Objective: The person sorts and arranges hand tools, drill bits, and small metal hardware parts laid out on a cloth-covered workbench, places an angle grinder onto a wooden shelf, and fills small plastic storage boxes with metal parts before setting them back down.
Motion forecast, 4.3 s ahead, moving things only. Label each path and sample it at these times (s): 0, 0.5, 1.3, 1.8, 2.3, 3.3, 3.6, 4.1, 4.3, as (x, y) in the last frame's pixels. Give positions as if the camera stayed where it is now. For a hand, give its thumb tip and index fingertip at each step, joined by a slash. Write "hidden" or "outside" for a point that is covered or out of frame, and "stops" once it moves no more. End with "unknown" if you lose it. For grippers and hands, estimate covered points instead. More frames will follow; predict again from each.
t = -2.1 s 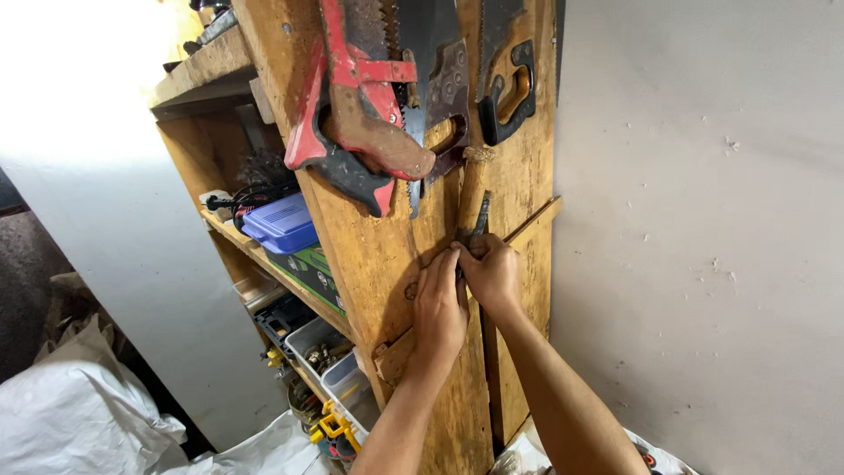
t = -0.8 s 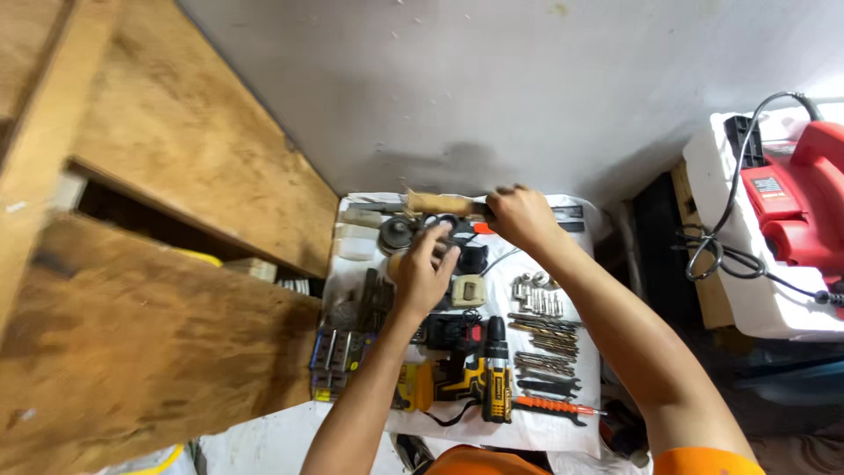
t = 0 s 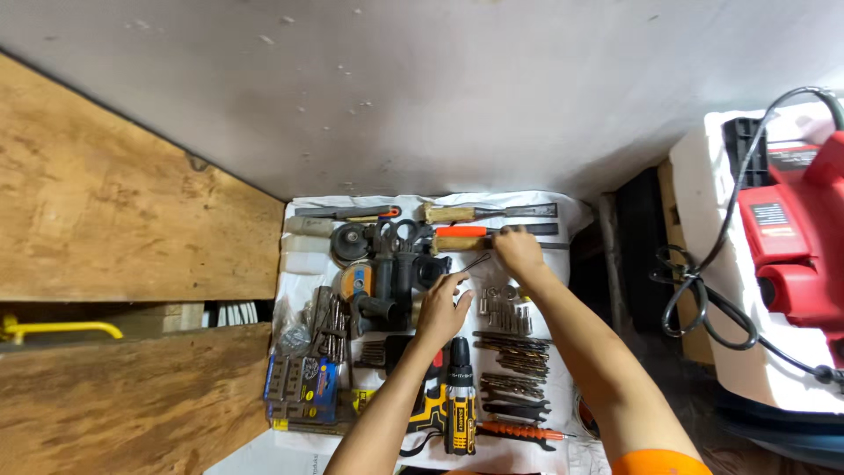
wooden-handled narrow chisel: (493, 244) (488, 240) (510, 286) stops
chisel with black taped handle: outside outside outside outside outside (513, 318) (526, 300) (516, 287) (513, 286)
left hand: (472, 293)/(466, 275) (469, 292)/(463, 275) (158, 443)/(104, 447) outside outside (447, 360)/(443, 339) (474, 344)/(470, 325) (490, 331)/(485, 316) (490, 331)/(486, 315)
right hand: (500, 247)/(502, 243) (493, 247)/(495, 241) (169, 357)/(161, 327) outside outside (508, 317)/(512, 311) (530, 305)/(523, 299) (522, 294)/(512, 284) (522, 292)/(511, 281)

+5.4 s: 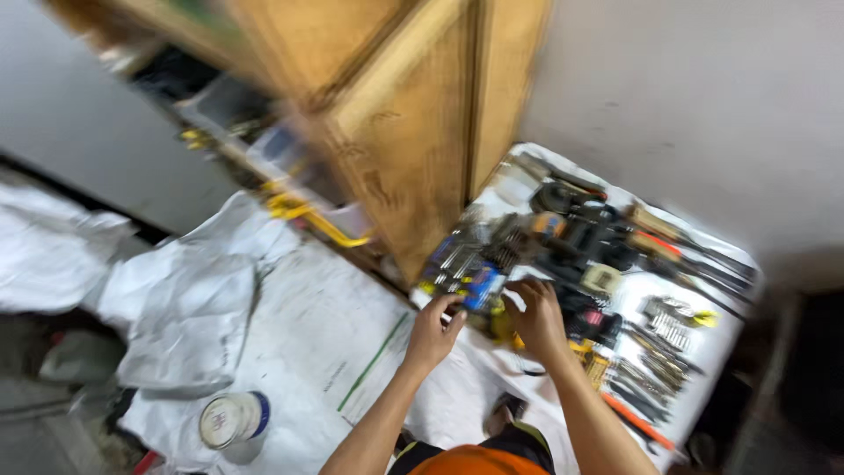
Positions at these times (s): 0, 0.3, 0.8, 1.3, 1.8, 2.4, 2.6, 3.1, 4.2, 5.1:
left hand: (463, 315)/(462, 300) (325, 326)/(328, 311) (218, 307)/(221, 294) (166, 224)/(167, 213) (111, 154)/(114, 143) (97, 77)/(105, 63) (79, 32)/(86, 16) outside outside outside
right hand: (504, 303)/(509, 292) (366, 315)/(371, 303) (263, 293)/(269, 281) (196, 211)/(202, 202) (157, 151)/(166, 143) (104, 75)/(118, 62) (81, 36)/(94, 18) outside outside outside

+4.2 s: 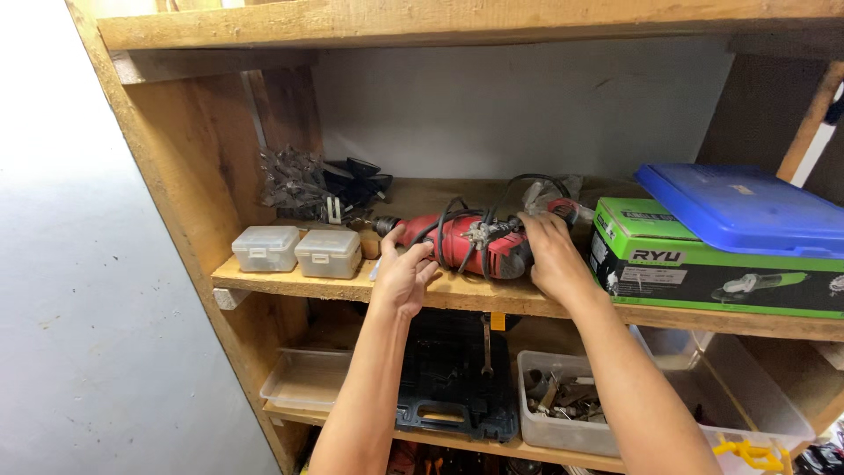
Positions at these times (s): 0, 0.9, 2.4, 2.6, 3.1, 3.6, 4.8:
left hand: (428, 246)/(403, 226) (427, 237)/(410, 221) (444, 243)/(432, 220) (445, 245)/(430, 216) (448, 256)/(426, 212) (447, 252)/(425, 212) (441, 252)/(418, 219)
right hand: (545, 261)/(525, 214) (541, 255)/(523, 220) (545, 263)/(530, 231) (544, 264)/(530, 230) (540, 267)/(527, 224) (537, 268)/(527, 224) (538, 279)/(526, 226)

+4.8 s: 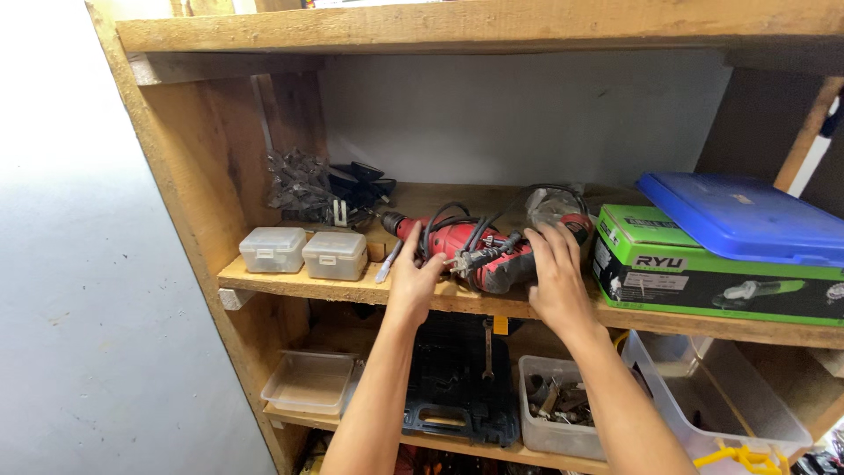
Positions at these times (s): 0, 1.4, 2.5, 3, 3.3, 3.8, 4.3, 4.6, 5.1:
small clear plastic parts box: (273, 249) (273, 249) (280, 312) outside outside outside outside outside outside
left hand: (443, 256)/(420, 223) (265, 270)/(232, 246) (274, 340)/(244, 308) outside/(480, 460) outside outside outside outside outside
right hand: (540, 285)/(529, 232) (282, 257)/(279, 224) (290, 340)/(307, 284) outside/(548, 467) outside outside outside outside outside

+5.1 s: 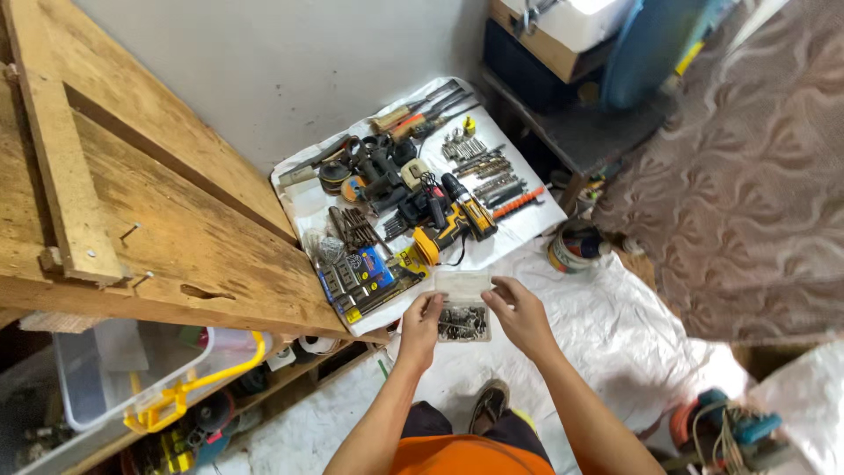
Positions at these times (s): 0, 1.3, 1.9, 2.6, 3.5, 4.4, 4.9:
wooden-handled narrow chisel: (430, 125) (430, 125) (430, 125) (430, 125) (430, 125) outside outside
chisel with black taped handle: (439, 127) (439, 127) (378, 11) outside outside outside outside
small clear plastic parts box: (463, 314) (373, 105) (331, 28) outside outside outside (305, 5)
left hand: (441, 297)/(448, 298) (348, 101)/(353, 102) (311, 32)/(316, 34) outside/(302, 2) (282, 3)/(290, 6) (283, 4)/(291, 6) (285, 10)/(291, 14)
right hand: (488, 293)/(492, 282) (417, 60)/(417, 54) outside outside outside outside outside

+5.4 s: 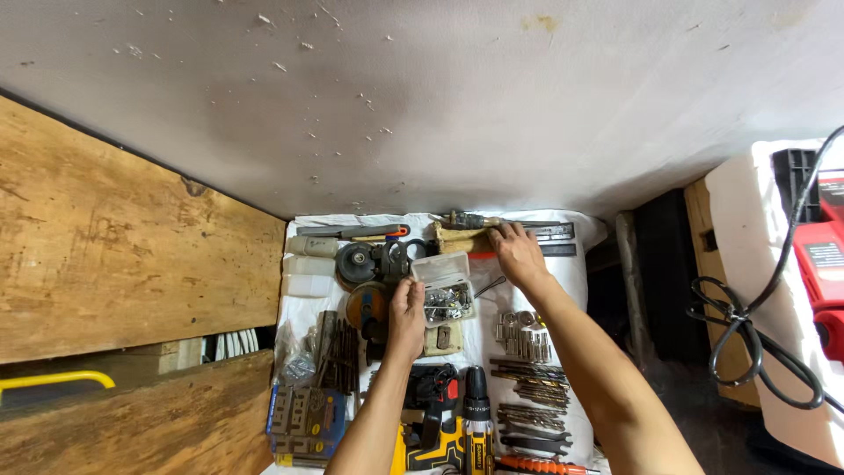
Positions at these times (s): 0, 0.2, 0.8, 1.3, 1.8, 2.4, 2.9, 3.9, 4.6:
small clear plastic parts box: (444, 293) (453, 292) (475, 292) (472, 299) (474, 302) (467, 300) (470, 305) (478, 317) (478, 307)
small metal hardware piece: hidden hidden hidden hidden (503, 313) (500, 317) (502, 324) (506, 325) (571, 286)
left hand: (420, 283)/(426, 282) (430, 280)/(436, 277) (455, 286)/(457, 283) (453, 289)/(457, 284) (452, 291)/(458, 287) (442, 288)/(451, 283) (449, 294)/(454, 291) (458, 303)/(463, 298) (456, 296)/(461, 293)
right hand: (502, 243)/(493, 229) (504, 267)/(504, 258) (489, 308)/(490, 307) (490, 315)/(491, 312) (509, 319)/(511, 315) (506, 322)/(509, 316) (507, 328)/(509, 327) (502, 329)/(503, 320) (573, 268)/(580, 263)

